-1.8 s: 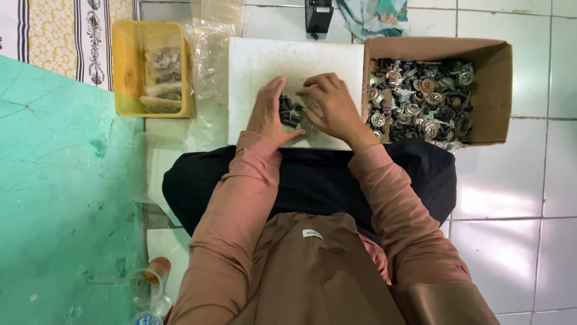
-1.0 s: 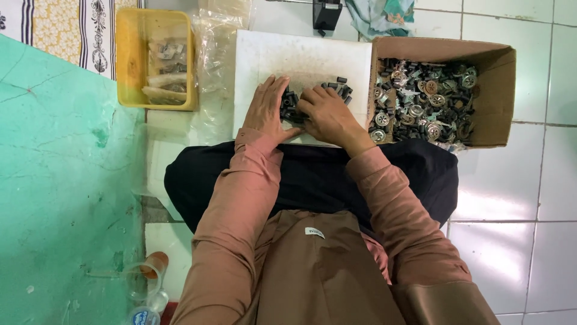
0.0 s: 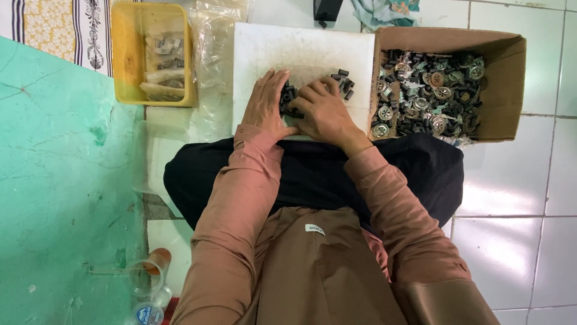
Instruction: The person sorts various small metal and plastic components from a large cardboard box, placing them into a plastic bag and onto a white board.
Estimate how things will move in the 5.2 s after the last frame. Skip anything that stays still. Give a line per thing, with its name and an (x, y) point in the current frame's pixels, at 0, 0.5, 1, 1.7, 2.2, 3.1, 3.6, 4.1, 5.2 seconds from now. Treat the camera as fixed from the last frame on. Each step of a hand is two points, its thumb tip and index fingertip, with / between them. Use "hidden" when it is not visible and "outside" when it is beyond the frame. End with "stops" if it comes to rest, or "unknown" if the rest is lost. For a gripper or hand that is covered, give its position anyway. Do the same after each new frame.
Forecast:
pile of small black plastic cylinders: (290, 99) (291, 99) (292, 99) (289, 100) (320, 93) (294, 95) (306, 90) (338, 86) (339, 87)
left hand: (305, 124)/(290, 73) (307, 130)/(291, 72) (310, 129)/(289, 71) (308, 128)/(289, 72) (306, 134)/(286, 71) (307, 130)/(280, 71) (305, 129)/(281, 70) (301, 128)/(280, 71) (266, 90)/(256, 61)
right hand: (285, 124)/(294, 105) (303, 118)/(305, 108) (319, 111)/(318, 101) (303, 101)/(300, 93) (315, 98)/(315, 87) (299, 89)/(295, 80) (316, 91)/(311, 82) (291, 104)/(282, 91) (291, 112)/(287, 103)

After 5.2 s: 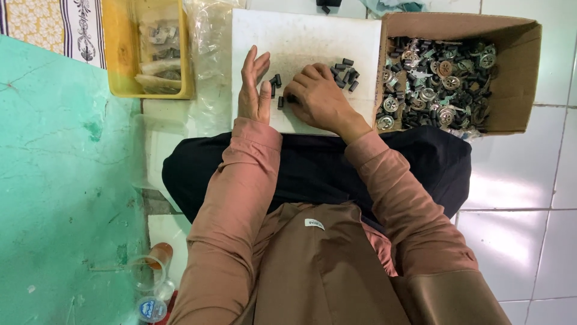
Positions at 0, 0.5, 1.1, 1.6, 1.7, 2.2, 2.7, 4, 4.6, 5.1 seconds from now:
pile of small black plastic cylinders: (343, 76) (343, 77) (342, 76) (340, 78) (340, 77) (340, 78) (322, 80) (334, 77) (330, 85) (331, 88)
left hand: (266, 81)/(255, 50) (262, 81)/(250, 50) (263, 83)/(250, 49) (266, 85)/(251, 51) (266, 84)/(252, 51) (269, 84)/(253, 50) (319, 124)/(296, 63) (324, 78)/(324, 42) (324, 83)/(328, 52) (336, 120)/(336, 62)
right hand: (293, 103)/(289, 94) (283, 109)/(280, 75) (285, 89)/(279, 71) (273, 94)/(277, 80) (278, 94)/(279, 80) (295, 95)/(293, 79) (349, 83)/(354, 48) (356, 76)/(361, 44) (347, 80)/(349, 49) (361, 75)/(366, 45)

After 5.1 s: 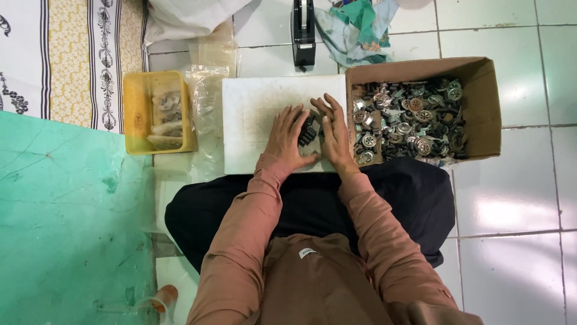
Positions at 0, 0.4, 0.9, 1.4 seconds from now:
left hand: (320, 156)/(309, 110) (276, 135)/(274, 114) (290, 142)/(295, 128) (289, 143)/(295, 128)
right hand: (328, 117)/(326, 94) (334, 131)/(331, 112) (303, 149)/(312, 123) (314, 147)/(314, 129)

